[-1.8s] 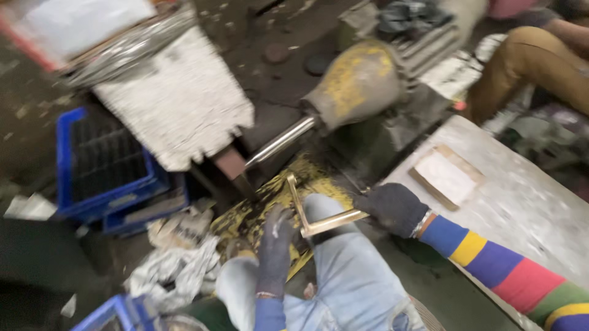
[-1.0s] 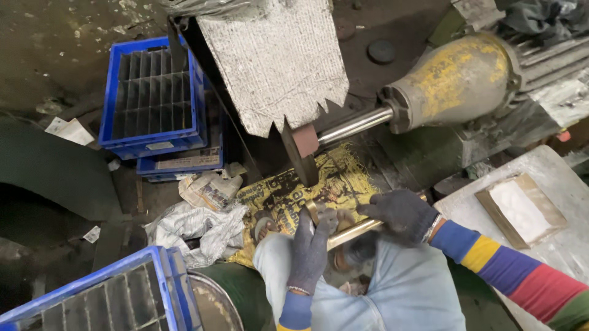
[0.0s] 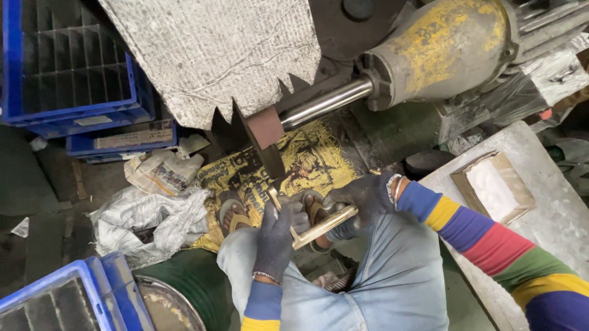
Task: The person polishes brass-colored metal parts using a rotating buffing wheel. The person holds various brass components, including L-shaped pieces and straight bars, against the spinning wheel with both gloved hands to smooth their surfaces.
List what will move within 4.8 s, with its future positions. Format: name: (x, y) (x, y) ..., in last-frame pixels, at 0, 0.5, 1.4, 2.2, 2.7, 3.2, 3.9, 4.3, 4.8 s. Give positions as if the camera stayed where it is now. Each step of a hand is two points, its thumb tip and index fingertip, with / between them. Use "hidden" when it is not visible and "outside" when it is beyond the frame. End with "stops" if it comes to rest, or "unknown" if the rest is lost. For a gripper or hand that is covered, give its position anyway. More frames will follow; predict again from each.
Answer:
L-shaped brass handle: (324, 226) (323, 218) (327, 219) (329, 218) (337, 220) (317, 194) (311, 172) (321, 210) (352, 275)
left hand: (291, 212)/(294, 201) (302, 215)/(303, 208) (305, 200)/(300, 191) (300, 194)/(301, 194) (290, 198)/(305, 200) (301, 206)/(294, 188) (295, 183)/(290, 165) (289, 199)/(301, 200) (302, 249)/(313, 230)
right hand: (352, 227)/(332, 207) (342, 217)/(334, 204) (334, 230)/(337, 210) (345, 217)/(342, 205) (355, 220)/(355, 205) (336, 189)/(333, 180) (323, 171)/(325, 164) (344, 210)/(338, 198) (385, 280)/(374, 266)

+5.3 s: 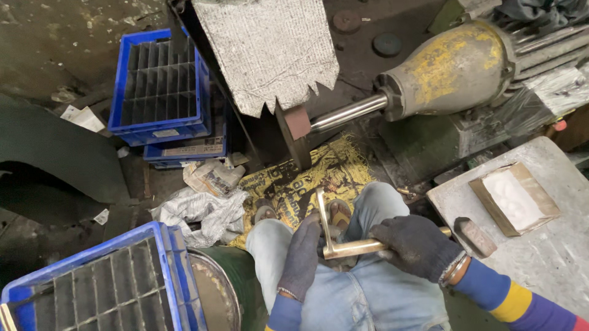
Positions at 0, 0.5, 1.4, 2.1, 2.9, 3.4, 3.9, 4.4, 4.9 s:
L-shaped brass handle: (355, 247) (350, 230) (279, 217) (281, 203) (284, 178) (292, 174) (297, 173) (285, 176) (274, 177)
left hand: (317, 223)/(331, 216) (343, 246)/(327, 217) (293, 230)/(282, 222) (294, 215)/(283, 213) (294, 191)/(284, 182) (294, 185)/(286, 174) (293, 183)/(288, 170) (282, 185)/(278, 173) (273, 188)/(266, 173)
right hand: (381, 255)/(372, 239) (367, 232)/(358, 217) (396, 169)/(353, 170) (340, 195)/(338, 192) (342, 185)/(338, 173) (345, 186)/(346, 172) (349, 183)/(346, 168) (333, 187)/(335, 174) (324, 190)/(323, 174)

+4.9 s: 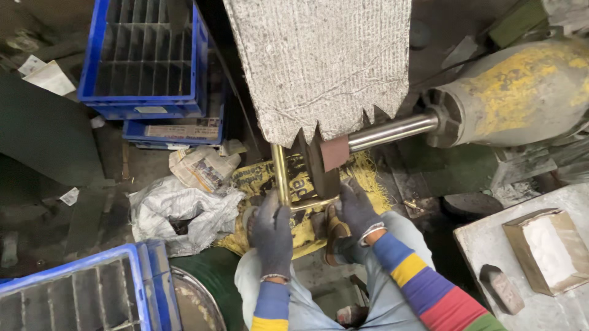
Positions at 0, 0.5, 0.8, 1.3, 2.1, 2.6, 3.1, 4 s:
L-shaped brass handle: (283, 188) (305, 185) (281, 187) (310, 180) (314, 180) (282, 182) (284, 217) (281, 290)
left hand: (285, 209)/(276, 188) (305, 203)/(300, 186) (283, 207)/(277, 188) (312, 199)/(301, 180) (314, 198)/(295, 176) (284, 204)/(266, 184) (290, 246)/(268, 221) (288, 295)/(273, 271)
right hand: (338, 204)/(339, 185) (359, 201)/(358, 184) (335, 201)/(336, 188) (365, 199)/(365, 183) (372, 196)/(370, 183) (340, 190)/(336, 195) (347, 215)/(342, 219) (365, 256)/(358, 250)

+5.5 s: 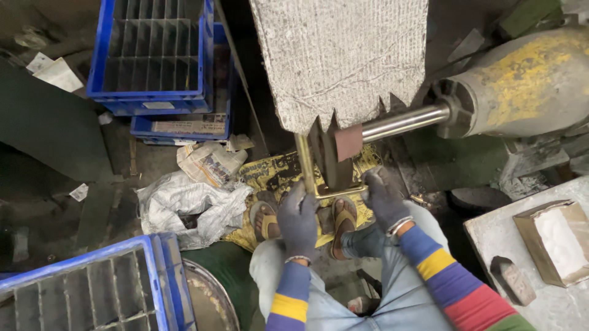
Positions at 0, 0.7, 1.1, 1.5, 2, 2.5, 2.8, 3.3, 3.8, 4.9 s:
L-shaped brass handle: (308, 177) (313, 177) (297, 178) (303, 178) (313, 177) (293, 171) (293, 201) (300, 277) (307, 298) (302, 266)
left hand: (311, 196)/(305, 182) (314, 193)/(313, 183) (300, 196)/(299, 181) (305, 195)/(300, 181) (315, 192)/(314, 180) (298, 196)/(271, 178) (301, 230)/(274, 212) (334, 286)/(307, 257) (324, 306)/(308, 284) (332, 284)/(309, 241)
right hand: (364, 194)/(364, 178) (363, 195)/(366, 177) (352, 195)/(354, 179) (355, 197)/(357, 179) (365, 193)/(366, 179) (348, 190)/(348, 174) (357, 201)/(352, 203) (380, 258)/(373, 244) (382, 270)/(373, 252) (369, 258)/(355, 257)

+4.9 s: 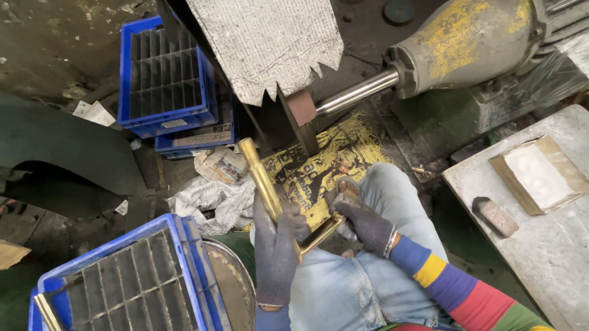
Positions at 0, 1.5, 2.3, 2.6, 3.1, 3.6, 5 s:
L-shaped brass handle: (278, 216) (315, 234) (318, 227) (320, 222) (318, 225) (318, 239) (316, 217)
left hand: (286, 211)/(271, 187) (302, 233)/(303, 229) (311, 229)/(305, 227) (310, 224)/(307, 223) (320, 238)/(308, 232) (305, 237)/(305, 233) (307, 223)/(304, 221)
right hand: (342, 211)/(332, 215) (337, 236)/(329, 226) (347, 230)/(334, 227) (337, 221)/(327, 211) (334, 227)/(327, 226) (330, 240)/(324, 228) (328, 219)/(326, 201)

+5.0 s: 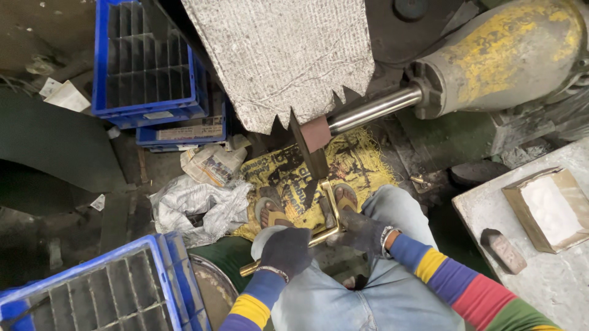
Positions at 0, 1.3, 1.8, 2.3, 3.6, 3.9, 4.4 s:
L-shaped brass handle: (318, 238) (314, 218) (308, 201) (308, 199) (333, 319) (293, 292) (309, 275)
left hand: (309, 246)/(305, 243) (296, 222)/(296, 219) (294, 204)/(291, 199) (303, 212)/(297, 199) (314, 308)/(311, 289) (327, 300)/(330, 292) (281, 276)/(285, 260)
right hand: (331, 241)/(329, 219) (325, 234)/(330, 225) (330, 216)/(324, 215) (334, 213)/(323, 209) outside/(329, 308) outside/(311, 297) (348, 315)/(345, 294)

